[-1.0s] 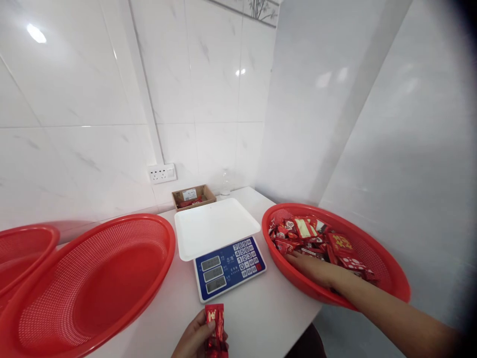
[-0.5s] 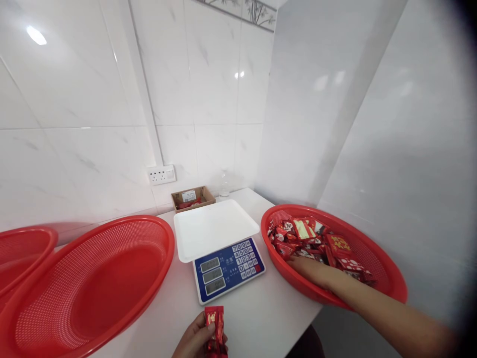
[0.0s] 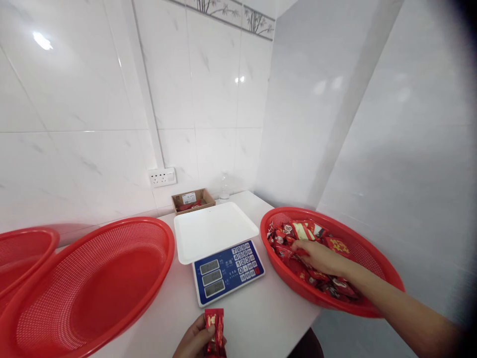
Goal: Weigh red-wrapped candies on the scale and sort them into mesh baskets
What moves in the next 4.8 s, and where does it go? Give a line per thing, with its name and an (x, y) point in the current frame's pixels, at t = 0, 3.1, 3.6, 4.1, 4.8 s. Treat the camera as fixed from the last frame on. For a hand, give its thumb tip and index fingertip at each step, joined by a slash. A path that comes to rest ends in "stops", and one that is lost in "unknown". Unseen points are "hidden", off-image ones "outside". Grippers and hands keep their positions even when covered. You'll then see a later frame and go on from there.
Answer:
red candy packet with gold print: (215, 331) (216, 320) (219, 324) (213, 330) (214, 329)
bunch of small red candies: hidden hidden (262, 213) (215, 230) (214, 238)
left hand: (216, 322)/(220, 322) (217, 332)/(219, 316) (216, 334)/(220, 321) (212, 328)/(215, 318) (213, 330)/(216, 320)

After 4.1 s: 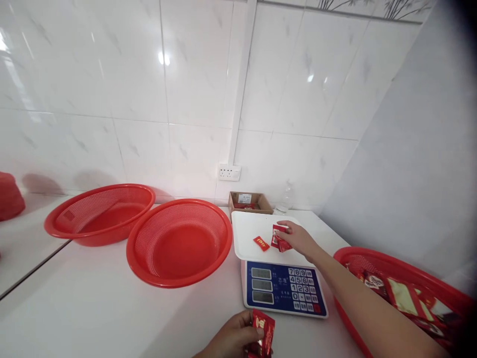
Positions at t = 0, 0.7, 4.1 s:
red candy packet with gold print: (262, 333) (264, 334) (288, 239)
left hand: (266, 332)/(265, 323) (268, 334)/(266, 326) (277, 345)/(272, 341)
right hand: (276, 231)/(275, 225) (287, 232)/(287, 228) (376, 306)/(373, 309)

